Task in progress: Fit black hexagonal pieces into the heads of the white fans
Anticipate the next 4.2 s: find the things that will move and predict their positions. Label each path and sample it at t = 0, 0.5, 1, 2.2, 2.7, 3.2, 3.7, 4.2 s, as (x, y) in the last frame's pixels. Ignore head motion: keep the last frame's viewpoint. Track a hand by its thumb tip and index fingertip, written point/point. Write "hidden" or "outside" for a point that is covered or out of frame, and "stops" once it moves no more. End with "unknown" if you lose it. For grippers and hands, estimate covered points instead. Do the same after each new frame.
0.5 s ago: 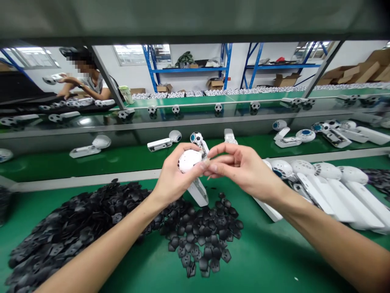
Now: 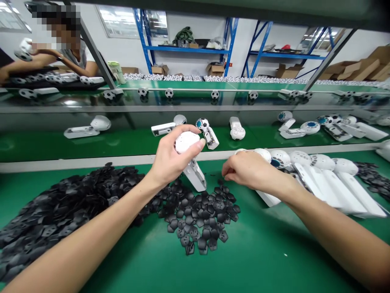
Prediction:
white handheld fan with round head: (190, 155) (192, 153) (188, 152) hidden hidden (188, 146) (193, 151) (183, 147)
black hexagonal piece: hidden hidden hidden hidden (194, 169) (192, 163) (191, 157) (190, 150)
right hand: (230, 175)/(225, 178) (232, 178)/(230, 187) (219, 168)/(217, 174) (199, 182)/(213, 163) (183, 176)/(194, 162) (232, 157)/(236, 161) (228, 190)/(229, 188) (230, 188)/(217, 197)

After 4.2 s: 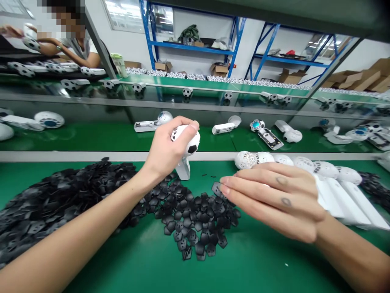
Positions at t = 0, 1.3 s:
white handheld fan with round head: (185, 146) (194, 161)
black hexagonal piece: (193, 149) (197, 177)
black hexagonal piece: (218, 189) (225, 157)
left hand: (200, 126)/(197, 134) (204, 142)/(206, 153)
right hand: (235, 192)/(220, 202) (223, 162)/(219, 157)

